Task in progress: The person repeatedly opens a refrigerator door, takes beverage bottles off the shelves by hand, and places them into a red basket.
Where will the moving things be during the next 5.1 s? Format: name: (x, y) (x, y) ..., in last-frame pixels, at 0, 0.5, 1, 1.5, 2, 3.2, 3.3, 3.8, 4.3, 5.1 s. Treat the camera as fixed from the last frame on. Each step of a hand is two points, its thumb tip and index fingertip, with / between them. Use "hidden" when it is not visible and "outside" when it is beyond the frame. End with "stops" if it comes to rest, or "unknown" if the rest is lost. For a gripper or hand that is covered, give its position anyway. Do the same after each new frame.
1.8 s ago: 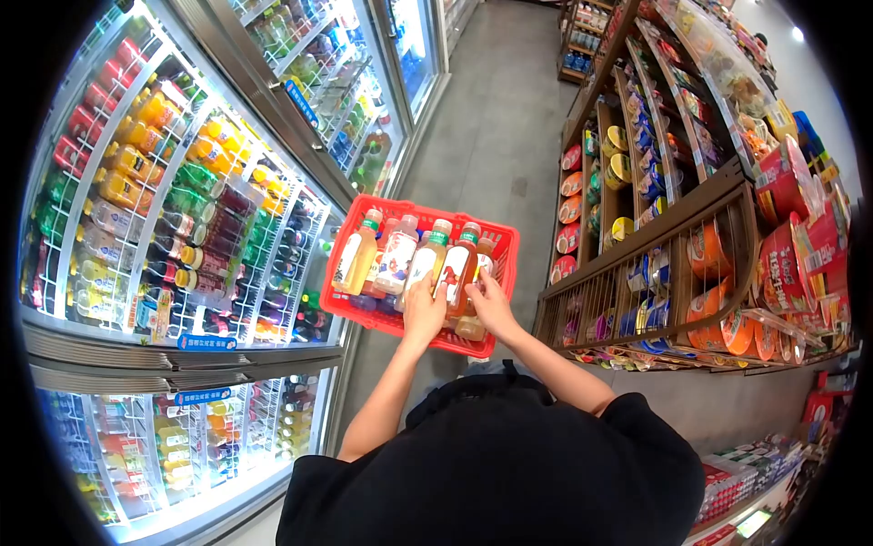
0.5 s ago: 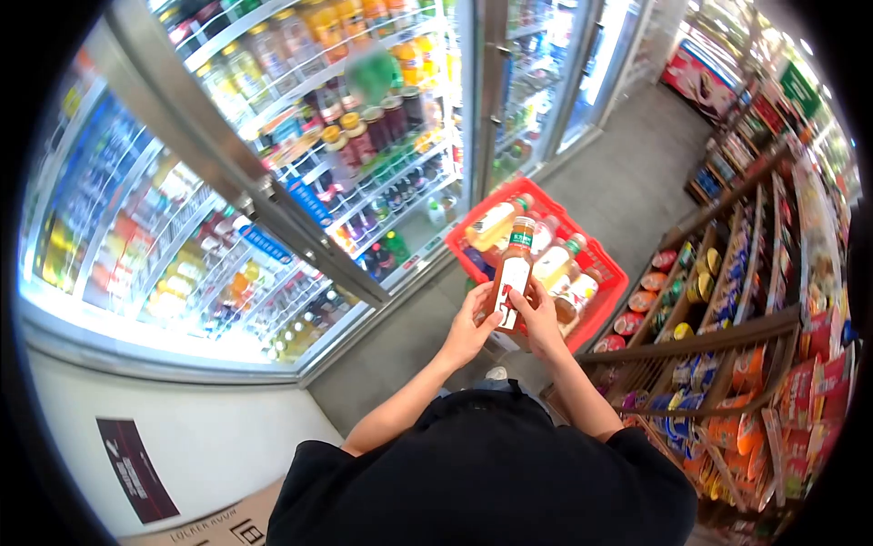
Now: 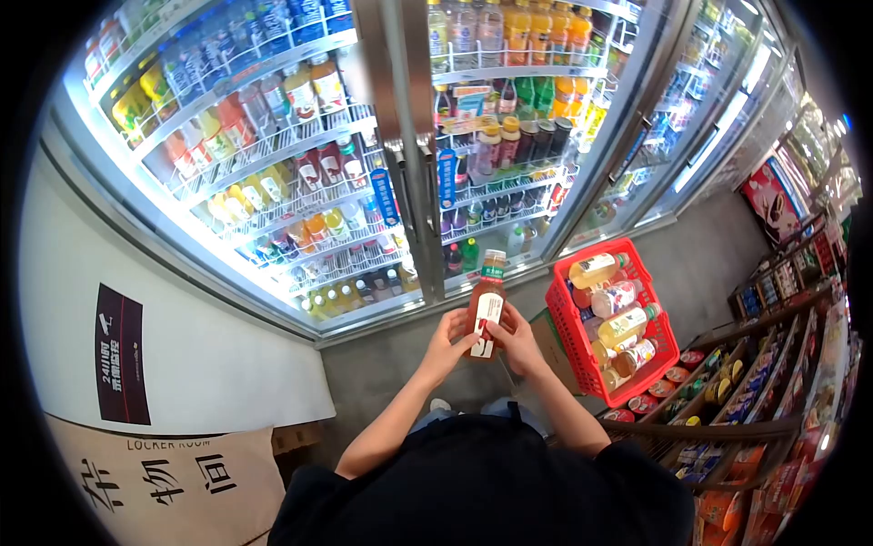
reddish-brown tea bottle with green neck band: (486, 306) (463, 273) (466, 228) (462, 213) (470, 206) (414, 347) (410, 344) (386, 282) (351, 268) (329, 211)
glass refrigerator door: (259, 171) (259, 171) (263, 150) (259, 167) (270, 167) (182, 378) stops
left hand: (478, 336)/(468, 310) (424, 268)/(425, 255) (396, 150)/(419, 170) (395, 153)/(406, 179) (400, 179)/(408, 210) (373, 428)/(360, 424) (371, 384)/(361, 375) (377, 289)/(375, 273) (345, 274)/(342, 262) (330, 221)/(315, 210)
right hand: (488, 325)/(498, 300) (465, 290)/(473, 265) (472, 240)/(475, 218) (470, 223)/(470, 199) (476, 217)/(478, 193) (422, 374)/(421, 329) (419, 373)/(419, 327) (392, 304)/(393, 261) (361, 281)/(355, 247) (341, 224)/(332, 194)

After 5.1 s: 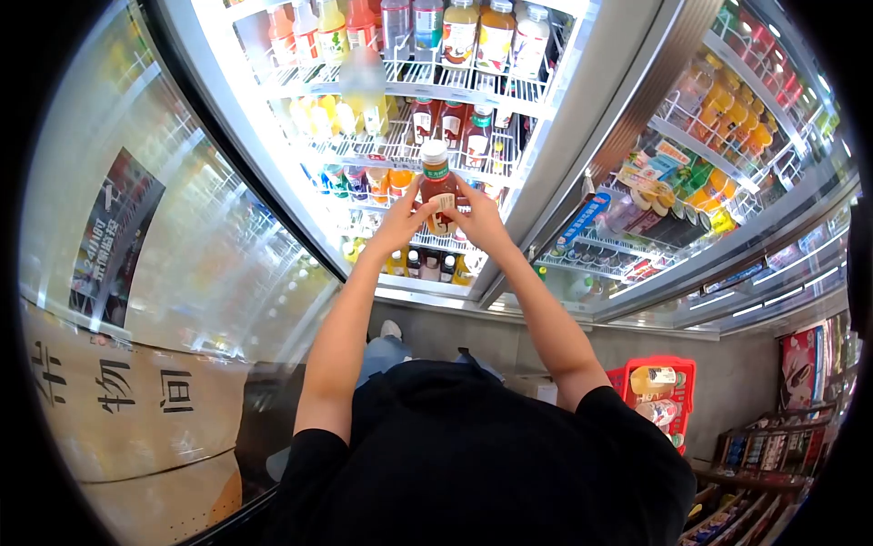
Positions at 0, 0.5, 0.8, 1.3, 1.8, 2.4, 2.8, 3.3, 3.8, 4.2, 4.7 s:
reddish-brown tea bottle with green neck band: (438, 188) (447, 132) (453, 122) (450, 123) stops
left hand: (436, 204)/(420, 177) (443, 153)/(430, 126) (443, 139)/(433, 125) (441, 138)/(433, 130) (437, 145)/(433, 133) (451, 174)/(451, 160) (511, 207)/(514, 191) (561, 345)/(569, 337) (637, 409)/(644, 404) (655, 433)/(661, 425) (658, 449)/(659, 437)
right hand: (447, 213)/(454, 172) (451, 155)/(465, 127) (450, 145)/(465, 122) (448, 142)/(465, 122) (451, 145)/(456, 126) (469, 198)/(470, 179) (548, 260)/(544, 245) (633, 404)/(635, 390) (649, 476)/(656, 466) (676, 484)/(682, 477) (669, 472)/(672, 467)

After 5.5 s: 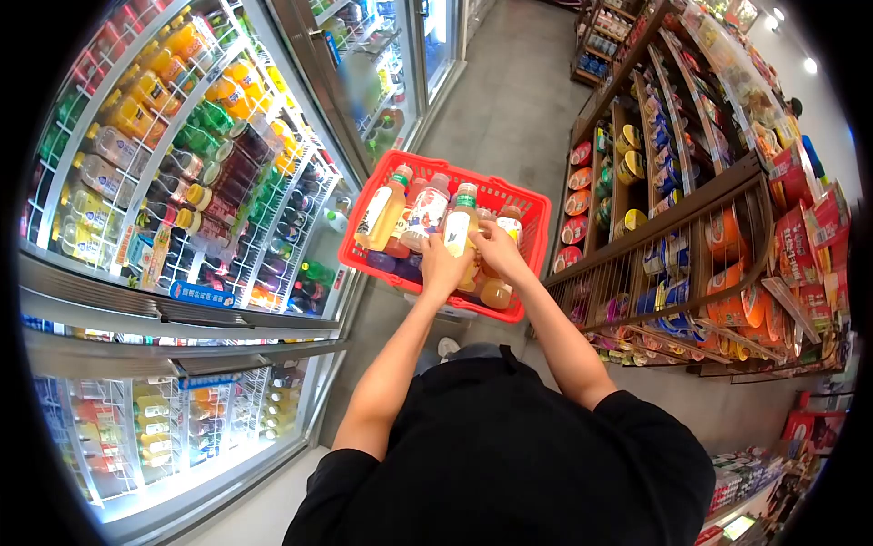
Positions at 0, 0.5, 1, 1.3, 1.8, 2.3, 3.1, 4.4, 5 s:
pale yellow tea bottle with green neck band: (460, 224) (431, 209) (327, 248) (250, 301) (195, 328) (212, 348) (229, 361) outside (264, 510)
glass refrigerator door: (184, 430) (184, 430) (184, 430) (184, 430) (100, 462) (108, 471) (138, 520) outside outside
left hand: (472, 252)/(439, 238) (449, 245)/(411, 231) (330, 279)/(310, 269) (253, 329)/(238, 321) (145, 346)/(169, 336) (146, 341)/(170, 352) (186, 401)/(211, 414) outside (251, 533)/(250, 522)
right hand: (470, 232)/(475, 226) (436, 231)/(447, 203) (328, 265)/(331, 228) (250, 318)/(247, 280) (193, 347)/(186, 310) (212, 371)/(206, 328) (238, 384)/(224, 336) outside/(313, 531) (282, 522)/(243, 487)

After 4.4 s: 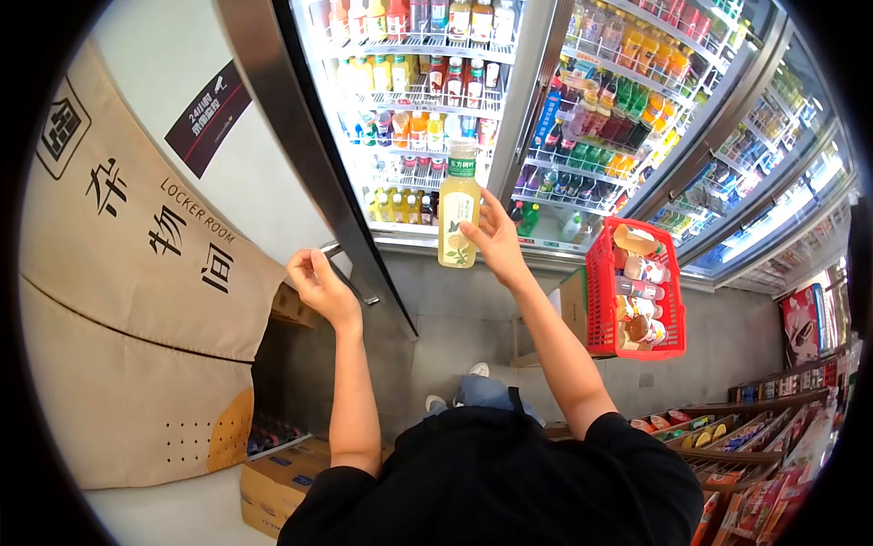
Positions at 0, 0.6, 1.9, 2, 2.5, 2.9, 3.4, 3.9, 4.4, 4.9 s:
pale yellow tea bottle with green neck band: (458, 207) (476, 151) (463, 105) (449, 105) (410, 88) (396, 70) (398, 72) stops
glass refrigerator door: (307, 157) (251, 193) stops
left hand: (315, 253)/(320, 254) (430, 134)/(437, 137) (460, 112)/(453, 108) (450, 112)/(443, 109) (410, 102)/(403, 89) (392, 79)/(385, 70) (393, 78)/(390, 70) (389, 85)/(387, 83) (391, 92)/(387, 84) (436, 93)/(429, 82)
right hand: (462, 225)/(480, 188) (479, 162)/(494, 136) (469, 109)/(475, 95) (455, 112)/(460, 99) (415, 100)/(417, 81) (399, 78)/(402, 62) (397, 82)/(405, 68) (396, 86)/(404, 75) (407, 98)/(415, 84) (461, 96)/(468, 82)

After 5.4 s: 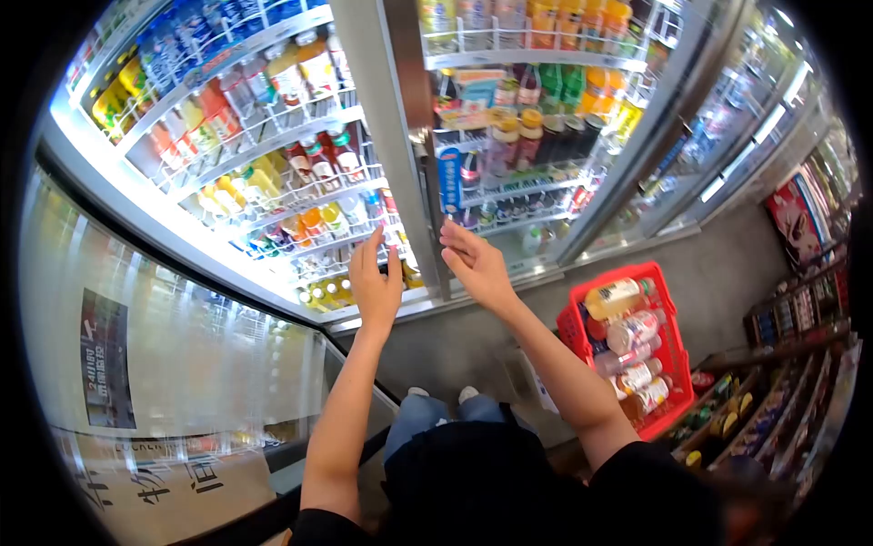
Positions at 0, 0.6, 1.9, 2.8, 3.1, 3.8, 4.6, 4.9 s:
amber tea bottle with white and yellow label: (648, 397) (648, 397) (648, 397) (653, 395) (658, 398) (675, 375) (563, 303) (504, 263)
left hand: (391, 252)/(379, 230) (526, 293)/(527, 279) (663, 400)/(662, 381) (654, 401)/(655, 390) (661, 399)/(663, 387) (676, 382)/(679, 357) (563, 319)/(547, 282) (431, 231)/(408, 220)
right hand: (447, 254)/(450, 222) (590, 353)/(606, 328) (696, 418)/(680, 408) (652, 395)/(658, 392) (666, 400)/(669, 396) (685, 388)/(684, 374) (573, 317)/(567, 297) (511, 279)/(508, 256)

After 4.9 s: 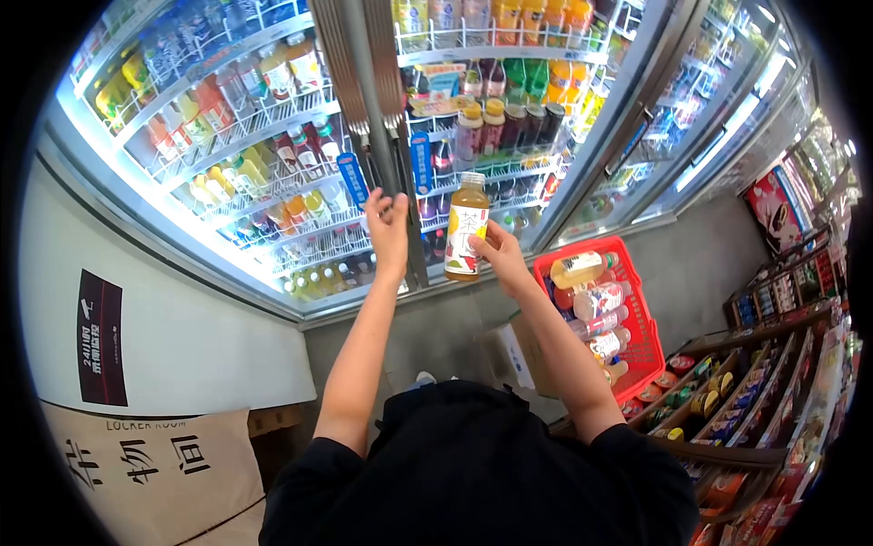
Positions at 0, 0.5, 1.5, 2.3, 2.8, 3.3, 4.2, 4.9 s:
amber tea bottle with white and yellow label: (467, 228) (415, 196) (456, 236) (404, 307) (351, 368) (308, 330) (258, 332) (288, 205)
glass refrigerator door: (225, 157) (236, 151) (239, 163) (228, 283) (175, 438) stops
left hand: (401, 199)/(383, 192) (369, 134)/(379, 159) (371, 148)/(379, 167) (332, 330)/(349, 351) (327, 456)/(316, 463) (296, 353)/(295, 323) (247, 352)/(250, 324) (274, 221)/(276, 199)
right hand: (471, 238)/(470, 221) (417, 208)/(421, 188) (458, 252)/(465, 222) (411, 326)/(408, 289) (360, 389)/(349, 350) (312, 357)/(308, 313) (267, 357)/(260, 311) (296, 225)/(301, 185)

